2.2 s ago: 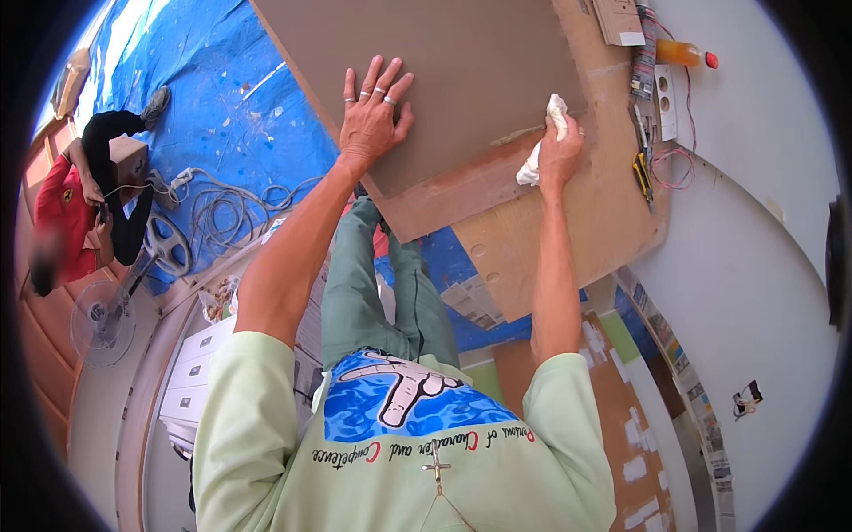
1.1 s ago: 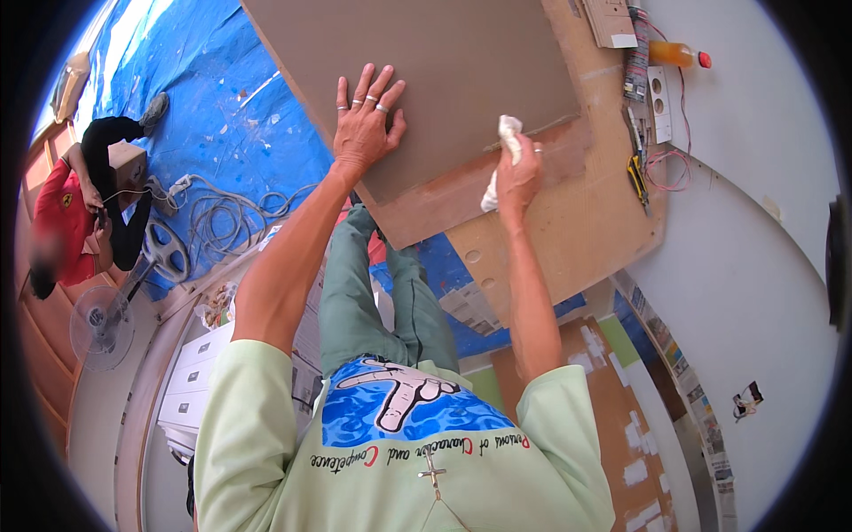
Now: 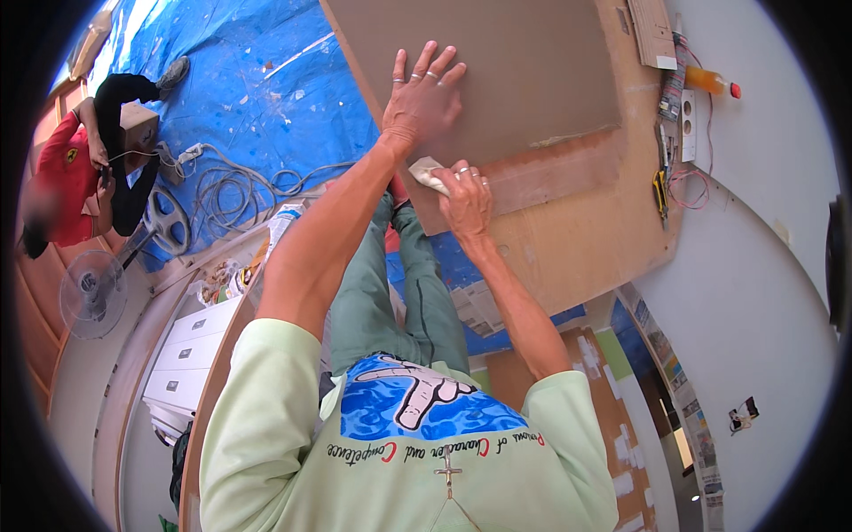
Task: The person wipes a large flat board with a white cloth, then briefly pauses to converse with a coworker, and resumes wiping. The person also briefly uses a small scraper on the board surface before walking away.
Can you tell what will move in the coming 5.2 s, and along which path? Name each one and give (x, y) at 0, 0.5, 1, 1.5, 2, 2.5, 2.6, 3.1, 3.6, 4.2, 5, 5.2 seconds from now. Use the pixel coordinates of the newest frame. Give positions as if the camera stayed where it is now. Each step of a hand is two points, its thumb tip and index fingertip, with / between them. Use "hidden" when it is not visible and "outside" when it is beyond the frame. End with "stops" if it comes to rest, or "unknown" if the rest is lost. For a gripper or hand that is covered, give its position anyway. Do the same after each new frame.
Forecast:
white cloth: (429, 174) (469, 161) (523, 185) (465, 203) (325, 185) (340, 98) (366, 62) outside outside hidden hidden outside
left hand: (452, 92)/(460, 65) (456, 95)/(462, 68) (457, 96)/(464, 67) (465, 146)/(468, 137) (297, 148)/(303, 145) (270, 78)/(277, 88) (250, 72)/(254, 84) (161, 78)/(163, 76) (149, 20)/(154, 23) unknown
right hand: (453, 180)/(448, 169) (465, 173)/(463, 158) (522, 164)/(526, 157) (493, 169)/(462, 169) (321, 145)/(304, 154) (360, 48)/(333, 64) (382, 15)/(362, 31) outside outside unknown

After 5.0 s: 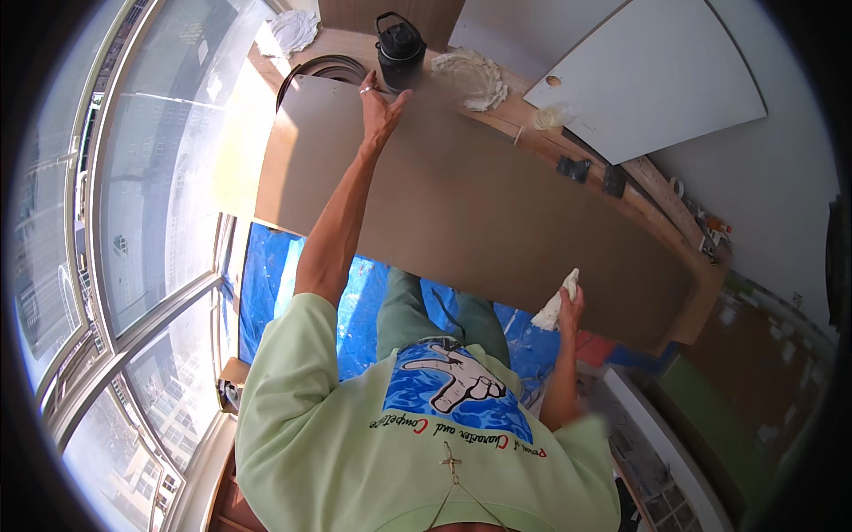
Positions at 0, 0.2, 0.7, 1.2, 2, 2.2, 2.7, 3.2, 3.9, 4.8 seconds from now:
white cloth: (556, 302) (526, 359) (493, 408) (487, 413) (534, 403) (526, 418) (557, 422) (597, 408) (601, 407) (619, 394)
clear plastic bottle: (551, 116) (551, 116) (551, 116) (585, 149) (635, 320) (648, 308) (662, 288) (642, 324) (651, 310) (675, 220)
left hand: (407, 90)/(374, 72) (430, 101)/(408, 93) (547, 125)/(541, 90) (591, 169)/(577, 138) (631, 331)/(635, 303) (645, 316)/(649, 294) (658, 297)/(660, 279) (639, 334)/(641, 315) (650, 318)/(651, 299) (675, 233)/(672, 214)
right hand: (562, 287)/(570, 281) (532, 348)/(539, 346) (495, 403)/(499, 406) (496, 406)/(498, 407) (545, 401)/(544, 400) (538, 414)/(534, 412) (568, 418)/(563, 417) (607, 401)/(604, 400) (611, 401)/(609, 399) (628, 386)/(627, 384)

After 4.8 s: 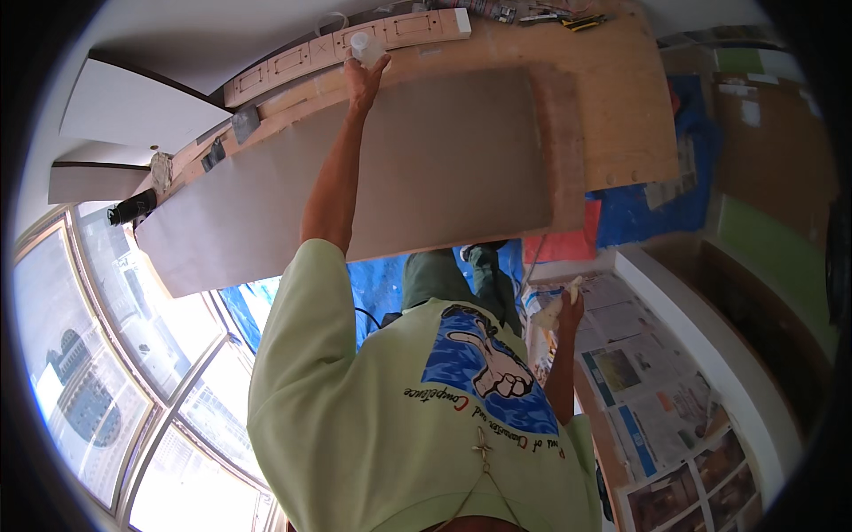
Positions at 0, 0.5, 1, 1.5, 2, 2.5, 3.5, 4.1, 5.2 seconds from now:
white cloth: (555, 307) (558, 234) (537, 197) (536, 183) (545, 190) (550, 200) (553, 219) (549, 189) (543, 221)
left hand: (390, 58)/(365, 47) (399, 99)/(375, 87) (454, 168)/(445, 149) (454, 164)/(445, 145) stops
right hand: (564, 292)/(570, 287) (551, 238)/(561, 230) (538, 195)/(540, 183) (539, 197)/(539, 187) (544, 189)/(545, 180) (546, 184)/(550, 175) (551, 201)/(551, 192) (551, 196)/(549, 186) (546, 219)/(542, 207)

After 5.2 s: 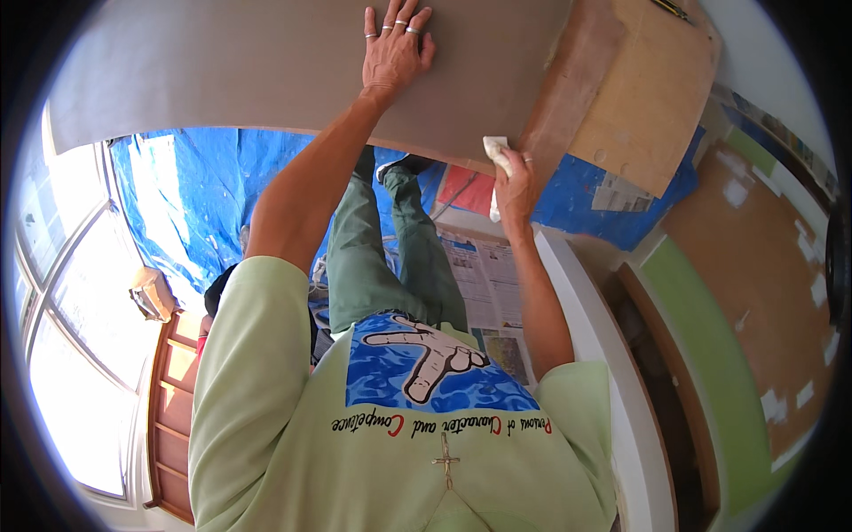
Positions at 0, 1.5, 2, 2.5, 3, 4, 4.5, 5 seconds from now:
white cloth: (497, 162) (506, 172) (525, 135) (511, 161) (546, 83) (546, 86) (565, 53) (577, 24)
right hand: (501, 161)/(503, 146) (517, 154)/(520, 142) (521, 146)/(524, 135) (516, 150)/(522, 140) (544, 76)/(552, 65) (550, 63)/(556, 56) (562, 46)/(569, 37) (575, 16)/(584, 10)

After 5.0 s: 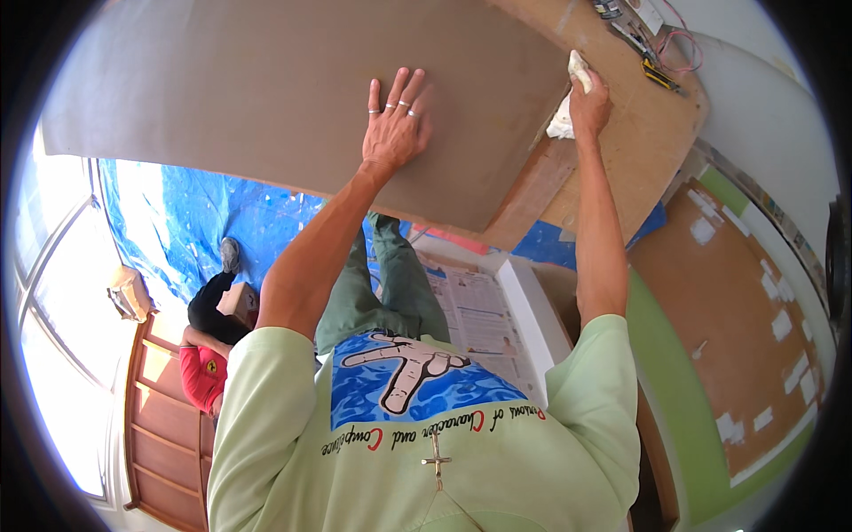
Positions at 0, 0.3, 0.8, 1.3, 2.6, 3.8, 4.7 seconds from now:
white cloth: (570, 94) (573, 92) (551, 128) (533, 154) (528, 154) (524, 150) (541, 136)
right hand: (569, 86)/(580, 79) (568, 86)/(578, 78) (551, 117)/(559, 108) (544, 132)/(550, 122) (533, 140)/(541, 131) (535, 129)/(542, 118) (545, 120)/(553, 110)

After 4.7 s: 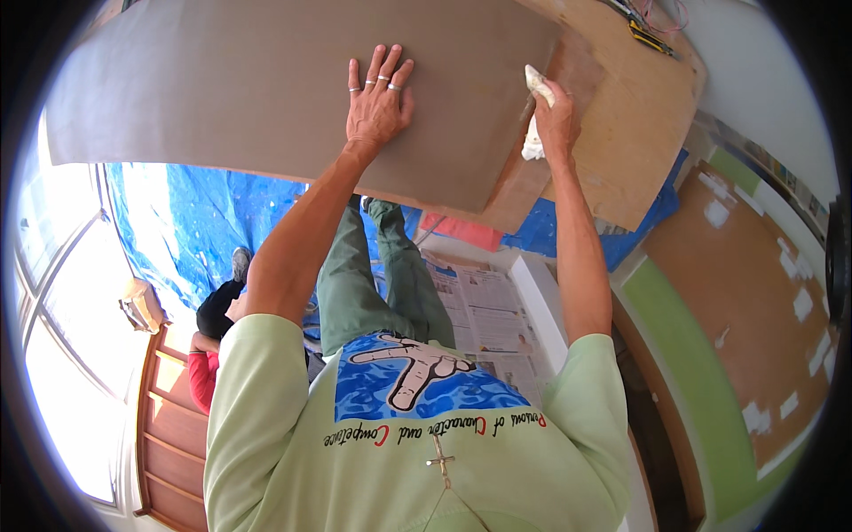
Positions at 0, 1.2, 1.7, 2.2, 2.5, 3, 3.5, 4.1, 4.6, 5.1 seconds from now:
white cloth: (535, 109) (502, 207) (443, 226) (438, 246) (440, 256) (447, 275) (461, 288) (488, 280) (529, 278) (464, 195)
left hand: (406, 90)/(409, 62) (411, 94)/(410, 67) (416, 113)/(426, 102) (445, 214)/(446, 201) (457, 211)/(452, 206) (458, 248)/(462, 242) (505, 277)/(505, 269) (484, 287)/(478, 278) (490, 257)/(487, 251) (410, 115)/(419, 96)
right hand: (536, 92)/(545, 82) (526, 184)/(505, 183) (467, 207)/(448, 200) (464, 226)/(446, 214) (464, 239)/(447, 232) (463, 256)/(451, 247) (479, 276)/(466, 269) (506, 267)/(491, 259) (554, 273)/(546, 258) (457, 202)/(468, 193)

